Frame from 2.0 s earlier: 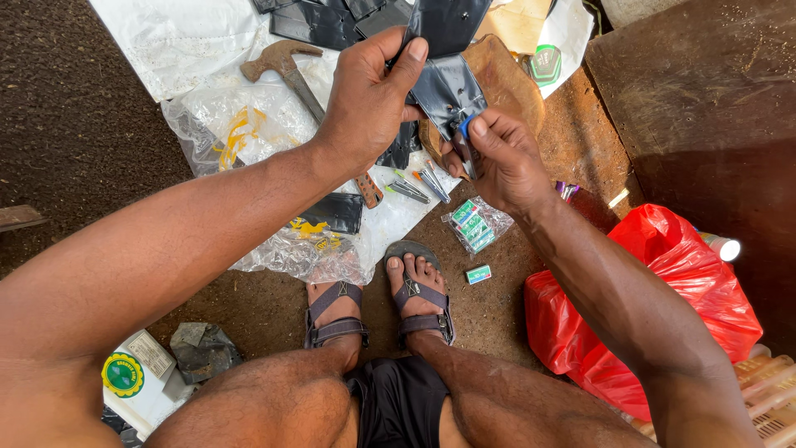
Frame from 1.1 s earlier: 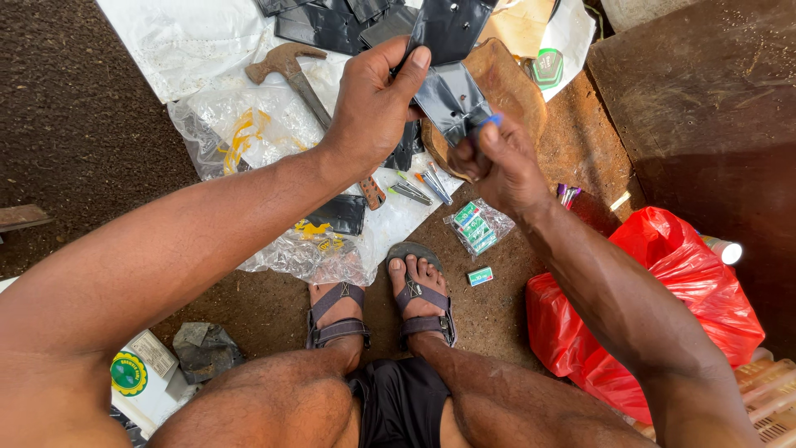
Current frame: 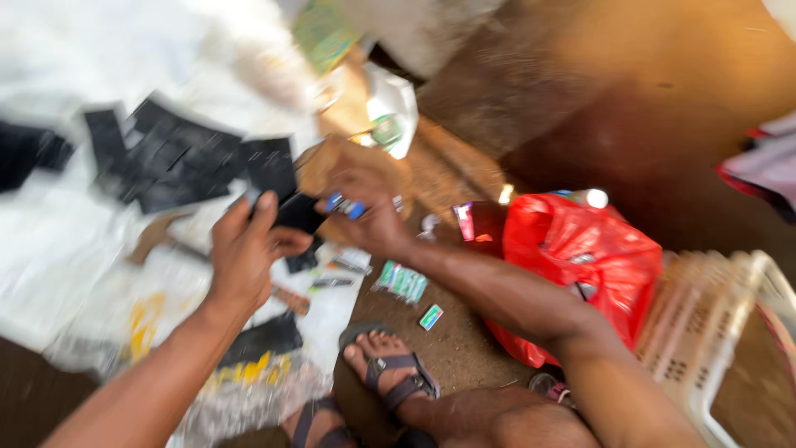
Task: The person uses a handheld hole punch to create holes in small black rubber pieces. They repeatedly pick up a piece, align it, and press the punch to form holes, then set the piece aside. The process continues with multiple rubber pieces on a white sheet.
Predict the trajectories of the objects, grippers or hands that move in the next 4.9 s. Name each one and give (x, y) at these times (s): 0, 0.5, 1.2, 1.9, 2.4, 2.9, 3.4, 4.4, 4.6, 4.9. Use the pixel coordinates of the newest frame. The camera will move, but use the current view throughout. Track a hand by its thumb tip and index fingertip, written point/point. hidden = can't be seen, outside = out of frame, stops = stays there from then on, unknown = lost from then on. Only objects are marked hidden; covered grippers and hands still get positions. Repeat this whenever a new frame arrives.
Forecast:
stack of black perforated pieces: (286, 209) (277, 194) (428, 85) (435, 105) (440, 118) (441, 118) (432, 122) (442, 121) stops
metal hand punch with blue tips: (345, 207) (335, 191) (488, 167) (452, 196) (454, 197) (455, 191) (463, 191) (446, 203) stops
left hand: (268, 198)/(278, 206) (265, 202)/(277, 204) (415, 84)/(424, 100) (419, 106)/(431, 118) (427, 117)/(438, 127) (426, 119)/(436, 133) (418, 119)/(432, 130) (429, 119)/(441, 130) (429, 120)/(444, 126) (429, 122)/(439, 134)
right hand: (321, 211)/(326, 202) (310, 203)/(311, 202) (486, 167)/(471, 150) (462, 189)/(447, 181) (463, 188)/(447, 179) (459, 181)/(450, 177) (470, 178)/(455, 171) (452, 193)/(439, 185) (451, 191)/(439, 183) (451, 201)/(443, 191)

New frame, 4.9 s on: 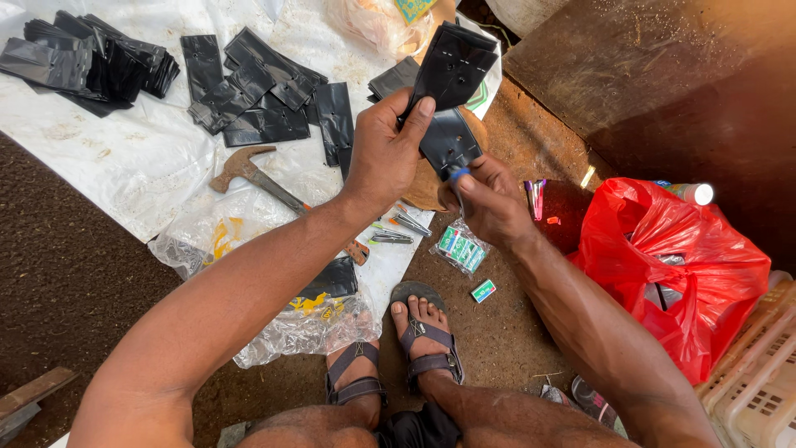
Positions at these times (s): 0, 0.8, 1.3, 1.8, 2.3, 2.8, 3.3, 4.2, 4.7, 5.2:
stack of black perforated pieces: (446, 101) (443, 109) (445, 112) (417, 91) (417, 102) (420, 104) stops
metal hand punch with blue tips: (456, 185) (504, 152) (529, 144) (471, 174) (451, 184) (449, 180) (449, 175) (457, 172) (461, 172) (442, 186)
left hand: (434, 100)/(445, 112) (425, 105)/(449, 120) (428, 110)/(438, 134) (398, 89)/(421, 101) (399, 99)/(417, 112) (404, 102)/(422, 114) (407, 104)/(420, 121) (402, 104)/(421, 116) (402, 105)/(419, 118) (407, 105)/(426, 117)
right hand: (460, 180)/(452, 171) (454, 159)/(469, 153) (480, 135)/(486, 145) (491, 155)/(461, 151) (457, 171)/(437, 164) (459, 165)/(440, 163) (455, 163)/(442, 166) (463, 153)/(448, 152) (468, 157)/(452, 156) (447, 173)/(435, 174)

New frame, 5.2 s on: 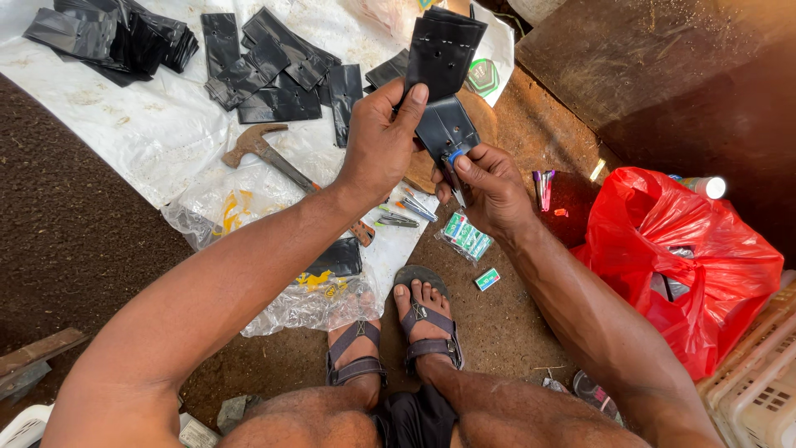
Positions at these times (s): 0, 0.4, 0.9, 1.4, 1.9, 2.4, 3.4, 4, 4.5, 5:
stack of black perforated pieces: (439, 91) (438, 95) (449, 100) (439, 105) (437, 104) (420, 82) (427, 96) stops
metal hand punch with blue tips: (454, 173) (453, 176) (529, 131) (506, 141) (509, 136) (460, 172) (455, 166) (467, 165) (467, 159) (453, 179)
left hand: (423, 88)/(441, 101) (424, 93)/(438, 113) (438, 115)/(452, 116) (422, 103)/(440, 120) (423, 104)/(440, 111) (404, 81)/(425, 85) (413, 94)/(429, 98) stops
right hand: (460, 160)/(447, 161) (458, 165)/(449, 163) (478, 132)/(482, 108) (464, 138)/(470, 145) (474, 134)/(474, 139) (471, 156)/(454, 157) (460, 153)/(448, 153) (473, 148)/(458, 147) (468, 143)/(462, 146) (458, 167)/(444, 161)

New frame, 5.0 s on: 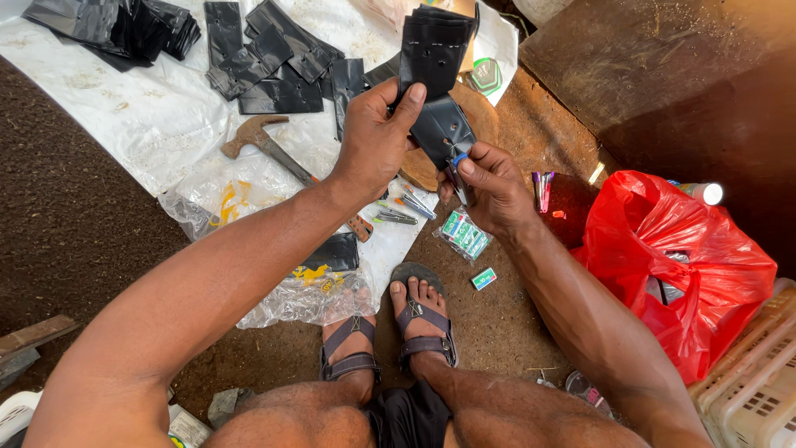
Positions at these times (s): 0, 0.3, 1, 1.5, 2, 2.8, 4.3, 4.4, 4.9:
stack of black perforated pieces: (435, 88) (439, 88) (444, 90) (436, 103) (443, 106) (423, 83) (437, 94) stops
metal hand punch with blue tips: (458, 175) (453, 172) (519, 139) (502, 139) (514, 134) (454, 167) (464, 164) (459, 166) (471, 161)
left hand: (420, 87)/(439, 96) (424, 89)/(441, 101) (441, 131)/(448, 113) (422, 100)/(439, 119) (427, 105)/(439, 120) (408, 82)/(424, 89) (423, 97)/(439, 101) stops
right hand: (464, 164)/(449, 158) (457, 163)/(448, 157) (476, 135)/(473, 125) (453, 146)/(469, 137) (476, 129)/(476, 138) (468, 148)/(443, 146) (464, 143)/(452, 148) (465, 144)/(450, 148) (482, 138)/(462, 141)

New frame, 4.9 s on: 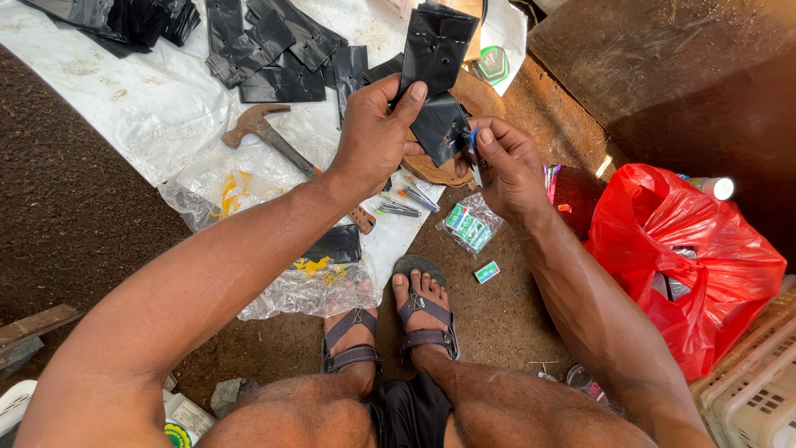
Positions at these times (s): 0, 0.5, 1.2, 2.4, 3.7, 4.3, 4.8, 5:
metal hand punch with blue tips: (473, 154) (478, 152) (454, 167) (453, 167) (510, 133) (462, 170) stops
left hand: (422, 86)/(438, 93) (424, 88)/(439, 95) (422, 84)/(437, 94) (419, 85)/(436, 95) (428, 102)/(440, 113) (417, 79)/(432, 85) (428, 89)/(440, 101) (428, 90)/(440, 100)
right hand: (484, 131)/(463, 133) (489, 131)/(468, 134) (459, 146)/(442, 148) (457, 150)/(443, 146) (479, 129)/(477, 141) (469, 160)/(458, 154) (470, 154)/(453, 150) (466, 153)/(454, 151)

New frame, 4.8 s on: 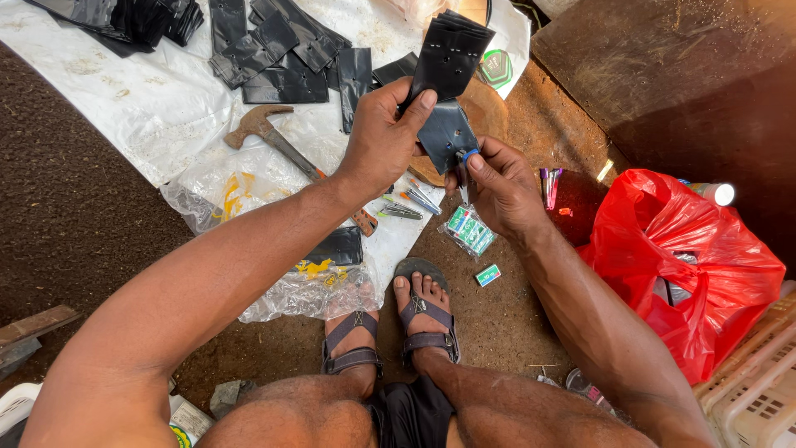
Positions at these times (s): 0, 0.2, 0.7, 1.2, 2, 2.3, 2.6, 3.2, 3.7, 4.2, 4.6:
stack of black perforated pieces: (445, 93) (446, 93) (447, 98) (445, 96) (446, 92) (450, 93) (451, 98) (461, 97) (444, 111) (436, 91) (432, 85)
metal hand punch with blue tips: (464, 174) (463, 172) (464, 172) (477, 167) (466, 181) (457, 178) (457, 175) (540, 142) (504, 145) (499, 154) (460, 173)
left hand: (433, 94)/(444, 107) (433, 95)/(444, 106) (434, 98)/(445, 110) (431, 98)/(443, 105) (435, 92)/(445, 101) (438, 95)/(447, 107) (439, 99)/(448, 111) (447, 119)/(460, 124) (432, 104)/(445, 125) (424, 92)/(438, 102) (420, 84)/(436, 90)
right hand: (473, 160)/(456, 155) (470, 158)/(457, 156) (468, 156)/(461, 157) (484, 152)/(469, 147) (472, 169)/(457, 160) (463, 169)/(452, 161) (457, 164)/(452, 160) (493, 142)/(497, 121) (456, 153)/(470, 154) (475, 153)/(467, 155) (473, 157)/(452, 154)

